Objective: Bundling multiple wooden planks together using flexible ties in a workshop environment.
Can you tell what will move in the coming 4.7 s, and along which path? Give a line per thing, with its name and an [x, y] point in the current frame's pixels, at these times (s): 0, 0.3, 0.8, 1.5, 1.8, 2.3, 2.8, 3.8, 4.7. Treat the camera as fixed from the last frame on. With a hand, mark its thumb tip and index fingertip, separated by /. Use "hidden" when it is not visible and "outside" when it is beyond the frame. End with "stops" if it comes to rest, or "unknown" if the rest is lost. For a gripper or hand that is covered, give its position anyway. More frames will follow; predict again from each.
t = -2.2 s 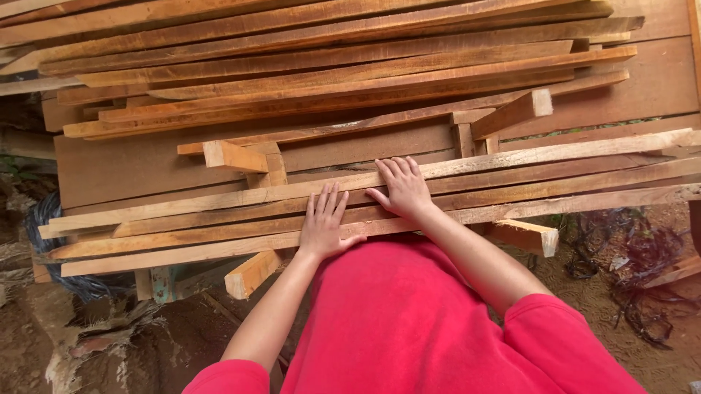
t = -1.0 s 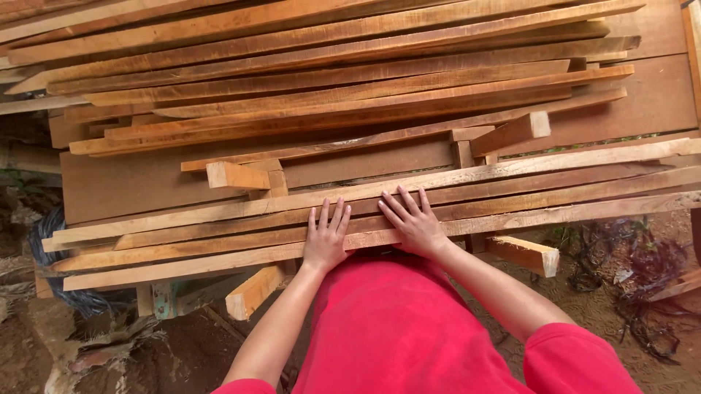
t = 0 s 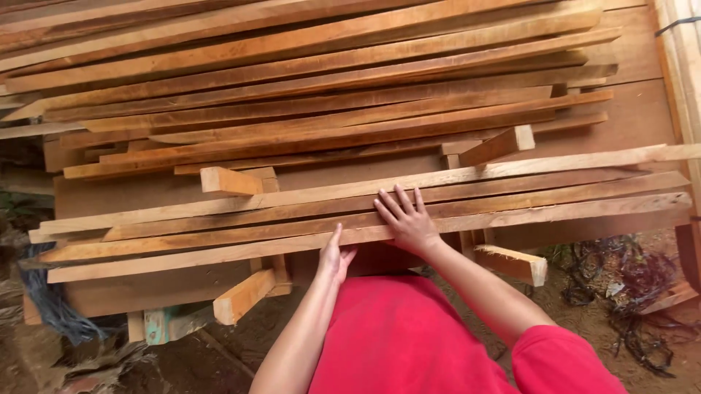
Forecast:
long pale wooden plank: [350, 189] [350, 189] [355, 187] [357, 184] [354, 186] [343, 187] [340, 186] [342, 185] [398, 180]
left hand: [339, 221]/[336, 234] [344, 221]/[338, 234] [350, 247]/[351, 198] [356, 244]/[353, 197] [363, 246]/[355, 197] [339, 208]/[317, 181] [338, 206]/[318, 183] [376, 233]/[371, 233] [353, 203]/[335, 178]
right hand: [385, 241]/[376, 201] [375, 245]/[375, 195] [367, 191]/[394, 186] [373, 187]/[385, 170] [374, 187]/[386, 168] [357, 198]/[375, 172] [360, 196]/[375, 172] [351, 192]/[377, 186] [499, 185]/[503, 178]

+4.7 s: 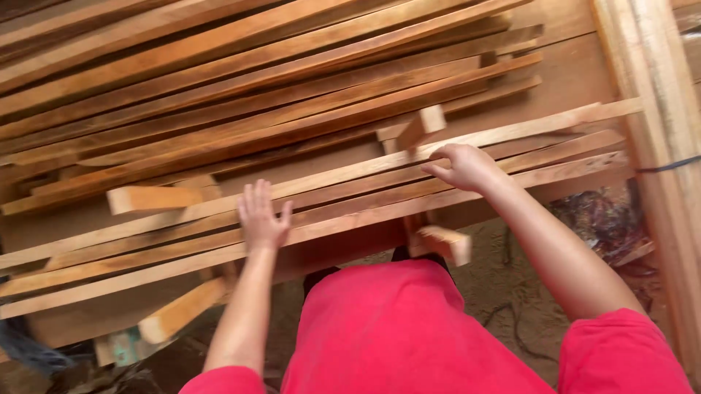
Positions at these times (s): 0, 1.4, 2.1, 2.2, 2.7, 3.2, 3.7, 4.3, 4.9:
pale plank with cracked end: [323, 229] [302, 231] [302, 231] [303, 230] [300, 237] [290, 237] [291, 236] [288, 237] [308, 233]
left hand: [291, 205]/[269, 183] [498, 138]/[460, 131] [491, 148]/[462, 129] [490, 148]/[462, 130] [492, 148]/[463, 129] [504, 196]/[512, 152] [503, 197]/[512, 152] [510, 193]/[514, 155] [530, 184]/[530, 164]
right hand: [427, 169]/[434, 162] [585, 129]/[569, 133] [583, 161]/[548, 166] [582, 157]/[546, 161] [569, 166]/[537, 165] [529, 191]/[513, 184] [518, 194]/[505, 188] [508, 212]/[498, 195] [549, 187]/[545, 177]

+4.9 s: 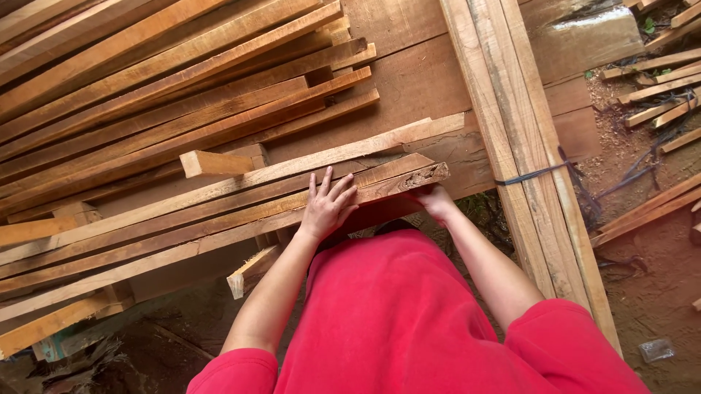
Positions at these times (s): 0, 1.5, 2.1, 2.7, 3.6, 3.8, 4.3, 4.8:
pale plank with cracked end: [192, 247] [187, 251] [184, 248] [181, 249] stops
left hand: [359, 206]/[356, 187] [352, 210]/[351, 193] [348, 214]/[331, 168] [339, 194]/[313, 156] [335, 189]/[311, 157] [335, 187]/[311, 157] [331, 184]/[309, 156] [329, 183]/[302, 156]
right hand: [409, 200]/[411, 188] [401, 180]/[410, 177] [429, 145]/[421, 150] [416, 149]/[418, 153] [400, 156]/[408, 155] [401, 152]/[408, 151] [447, 106]/[448, 105] [426, 115]/[427, 117]

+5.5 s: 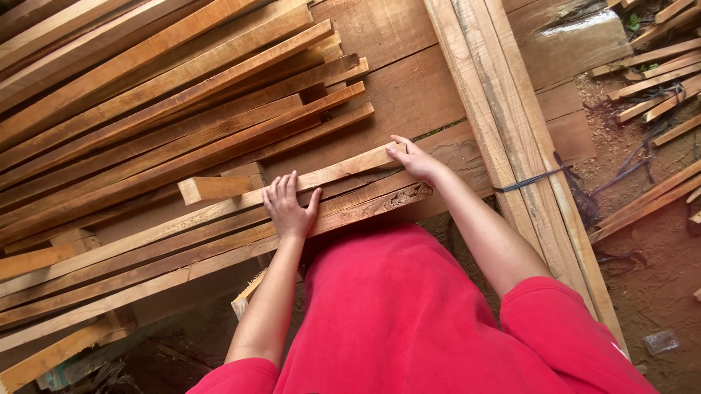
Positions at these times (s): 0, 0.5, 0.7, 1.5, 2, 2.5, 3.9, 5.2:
long pale wooden plank: [142, 233] [150, 233] [146, 237] [148, 236] [149, 235] [149, 236] [160, 234] [169, 229]
pale plank with cracked end: [177, 274] [177, 274] [177, 274] [177, 274] [177, 274] [177, 274] [177, 274] [186, 288]
left hand: [322, 191]/[296, 172] [317, 188]/[298, 175] [319, 184]/[300, 174] [320, 187]/[301, 175] [320, 185]/[299, 175] [322, 191]/[297, 171] [315, 184]/[297, 172] [249, 197]/[244, 181]
right hand: [388, 150]/[392, 138] [408, 123]/[387, 138] [388, 144]/[389, 140] [387, 146]/[389, 139] [389, 144]/[392, 144] [388, 146]/[392, 144] [417, 148]/[412, 152] [412, 227]/[409, 214]

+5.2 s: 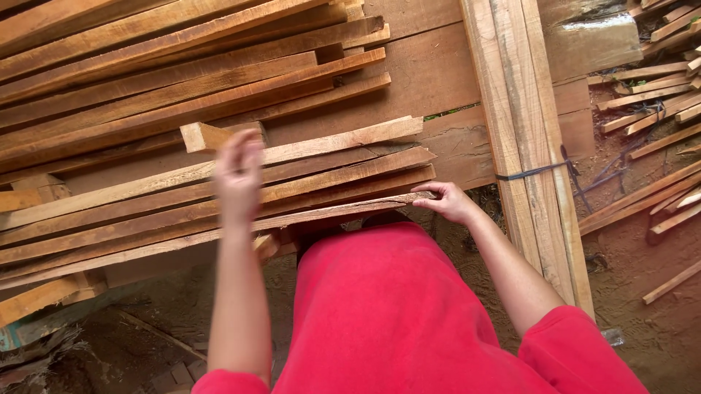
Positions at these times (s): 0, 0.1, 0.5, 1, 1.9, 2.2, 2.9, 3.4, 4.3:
pale plank with cracked end: [181, 242] [182, 242] [185, 240] [185, 239] [187, 234] [186, 235] [185, 228] [182, 232] [162, 231]
left hand: [259, 151]/[256, 133] [141, 174]/[134, 160] [169, 243]/[183, 249] [172, 238]/[183, 249] [174, 231]/[184, 244] [162, 230]/[168, 246] [170, 219]/[178, 237] [103, 233]/[132, 248] [103, 229]/[130, 236]
right hand: [417, 205]/[414, 193] [415, 205]/[412, 192] [419, 205]/[417, 191] [425, 198]/[426, 188] [419, 189]/[425, 177] [427, 185]/[431, 177] [419, 170]/[439, 148] [416, 168]/[425, 156] [152, 262]/[108, 202]

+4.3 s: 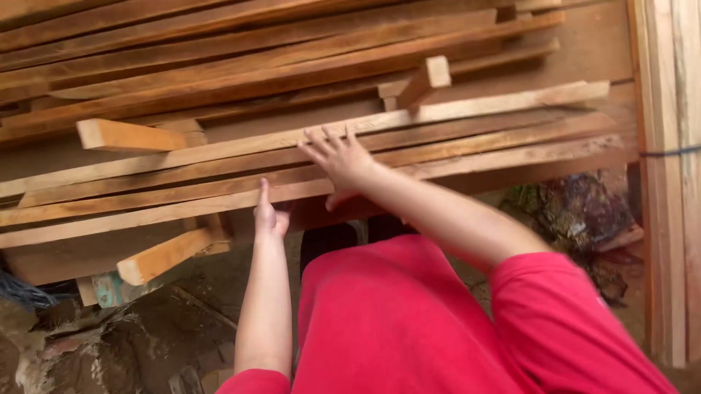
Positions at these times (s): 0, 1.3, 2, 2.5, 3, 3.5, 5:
long pale wooden plank: [263, 143] [263, 143] [263, 143] [263, 143] [264, 149] [260, 151] [217, 148]
pale plank with cracked end: [296, 190] [272, 191] [281, 192] [284, 192] [281, 192] [285, 193] [262, 195]
orange-brown plank with pointed ends: [285, 177] [285, 177] [285, 177] [290, 183] [287, 181] [285, 182] [249, 181]
left hand: [264, 178]/[269, 192] [200, 171]/[223, 191] [265, 217]/[260, 207] [299, 204]/[295, 153] [291, 181]/[298, 157] [292, 202]/[293, 159] [217, 187]/[210, 165]
right hand: [333, 210]/[300, 144] [384, 150]/[390, 172] [366, 156]/[367, 175] [316, 203]/[320, 195] [285, 142]/[319, 142] [274, 146]/[307, 145] [200, 170]/[195, 160]

